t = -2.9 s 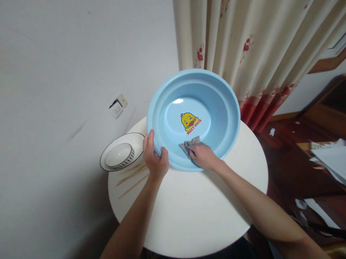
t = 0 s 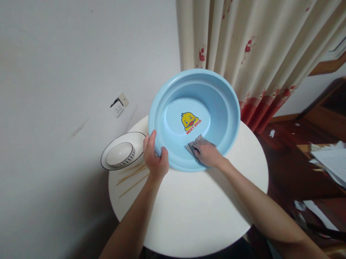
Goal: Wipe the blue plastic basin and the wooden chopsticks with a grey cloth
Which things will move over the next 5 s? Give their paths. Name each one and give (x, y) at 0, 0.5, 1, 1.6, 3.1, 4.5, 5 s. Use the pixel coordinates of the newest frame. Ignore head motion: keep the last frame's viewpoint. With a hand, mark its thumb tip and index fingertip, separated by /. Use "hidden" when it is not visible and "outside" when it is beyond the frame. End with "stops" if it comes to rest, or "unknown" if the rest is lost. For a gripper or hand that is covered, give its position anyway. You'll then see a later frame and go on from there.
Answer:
blue plastic basin with duck print: (194, 119) (193, 120) (193, 120) (194, 119) (192, 120) (205, 117) (205, 116)
grey cloth: (196, 146) (189, 149) (189, 150) (201, 142) (191, 148) (187, 146) (186, 145)
left hand: (164, 147)/(154, 132) (163, 148)/(154, 131) (163, 147)/(154, 131) (164, 148)/(154, 131) (163, 147)/(153, 130) (168, 143)/(153, 126) (170, 143)/(156, 125)
right hand: (194, 150)/(193, 151) (189, 151)/(187, 152) (188, 152)/(186, 153) (196, 146)/(198, 149) (190, 150)/(189, 152) (185, 151)/(184, 142) (186, 149)/(184, 140)

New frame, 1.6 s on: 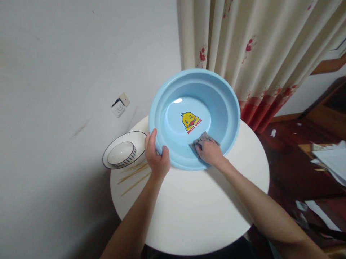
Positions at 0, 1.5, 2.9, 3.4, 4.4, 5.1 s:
blue plastic basin with duck print: (194, 119) (192, 119) (205, 117) (205, 116) (200, 117) (198, 119)
grey cloth: (201, 142) (191, 147) (187, 145) (187, 144) (185, 145) (191, 146)
left hand: (164, 147)/(154, 130) (163, 146)/(153, 130) (168, 142)/(154, 126) (170, 142)/(156, 125) (175, 147)/(153, 128) (166, 148)/(150, 129)
right hand: (196, 146)/(198, 149) (190, 149)/(189, 151) (185, 150)/(184, 141) (186, 148)/(184, 139) (185, 148)/(181, 140) (191, 150)/(186, 146)

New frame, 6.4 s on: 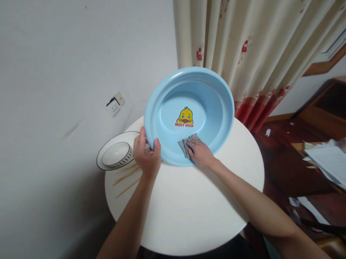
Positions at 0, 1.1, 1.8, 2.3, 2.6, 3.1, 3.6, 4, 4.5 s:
grey cloth: (189, 145) (188, 143) (181, 146) (191, 144) (180, 148) (191, 143) (188, 144) (181, 146) (194, 142)
left hand: (157, 140)/(143, 128) (163, 143)/(146, 126) (163, 144)/(145, 127) (160, 144)/(144, 128) (160, 145)/(144, 129) (157, 143)/(142, 129) (157, 145)/(145, 128) (165, 148)/(145, 129) (160, 148)/(142, 129)
right hand: (187, 148)/(185, 144) (187, 146)/(185, 142) (182, 149)/(176, 142) (190, 147)/(188, 145) (181, 152)/(175, 145) (189, 148)/(187, 144) (186, 148)/(184, 144) (181, 149)/(177, 143) (191, 147)/(190, 143)

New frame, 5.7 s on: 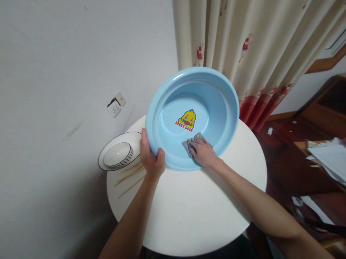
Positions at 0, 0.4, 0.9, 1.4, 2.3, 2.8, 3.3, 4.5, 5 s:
grey cloth: (193, 143) (182, 149) (192, 144) (182, 149) stops
left hand: (162, 149)/(143, 130) (162, 148)/(142, 130) (162, 149)/(143, 130) (162, 149)/(142, 131) (161, 148)/(142, 130) (160, 144)/(143, 142) (165, 148)/(147, 134) (162, 150)/(141, 133) (161, 150)/(147, 142)
right hand: (191, 149)/(190, 146) (182, 153)/(178, 146) (190, 150)/(190, 147) (183, 153)/(179, 147) (185, 151)/(180, 146) (185, 151)/(180, 145) (184, 147)/(181, 142) (184, 151)/(180, 149) (184, 151)/(180, 148)

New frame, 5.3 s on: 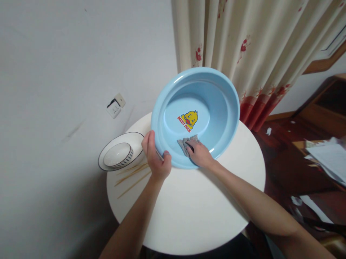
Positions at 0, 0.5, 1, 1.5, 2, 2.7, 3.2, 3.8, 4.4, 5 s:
grey cloth: (188, 145) (181, 148) (194, 143) (182, 148) (195, 142) (187, 147) (193, 143) (184, 148) (192, 144) (189, 146)
left hand: (169, 151)/(153, 132) (169, 150)/(152, 131) (166, 152)/(149, 129) (164, 151)/(148, 129) (164, 153)/(148, 130) (160, 149)/(143, 129) (170, 156)/(138, 128) (168, 149)/(142, 128) (160, 148)/(137, 130) (166, 148)/(147, 136)
right hand: (186, 147)/(183, 143) (182, 150)/(176, 145) (190, 147)/(189, 145) (181, 153)/(176, 145) (191, 148)/(190, 144) (187, 151)/(183, 146) (191, 148)/(189, 145) (185, 152)/(179, 145) (191, 150)/(189, 145) (188, 150)/(184, 146)

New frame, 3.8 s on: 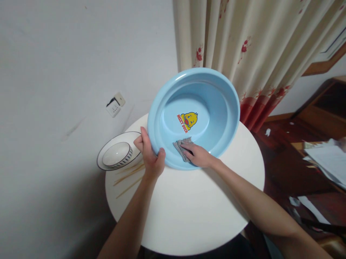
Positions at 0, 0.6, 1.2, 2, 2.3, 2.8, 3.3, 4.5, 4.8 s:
grey cloth: (183, 148) (191, 144) (189, 146) (191, 146) (191, 144) (183, 147) (197, 141) (193, 144) (182, 149)
left hand: (167, 149)/(141, 128) (159, 147)/(136, 130) (164, 148)/(146, 135) (163, 147)/(142, 130) (171, 149)/(144, 128) (167, 153)/(147, 138) (167, 149)/(149, 139) (166, 148)/(147, 131) (164, 145)/(143, 127)
right hand: (184, 152)/(178, 145) (190, 150)/(188, 145) (187, 150)/(183, 146) (190, 150)/(188, 148) (189, 148)/(187, 147) (183, 149)/(179, 145) (193, 147)/(192, 143) (190, 148)/(187, 144) (180, 152)/(176, 144)

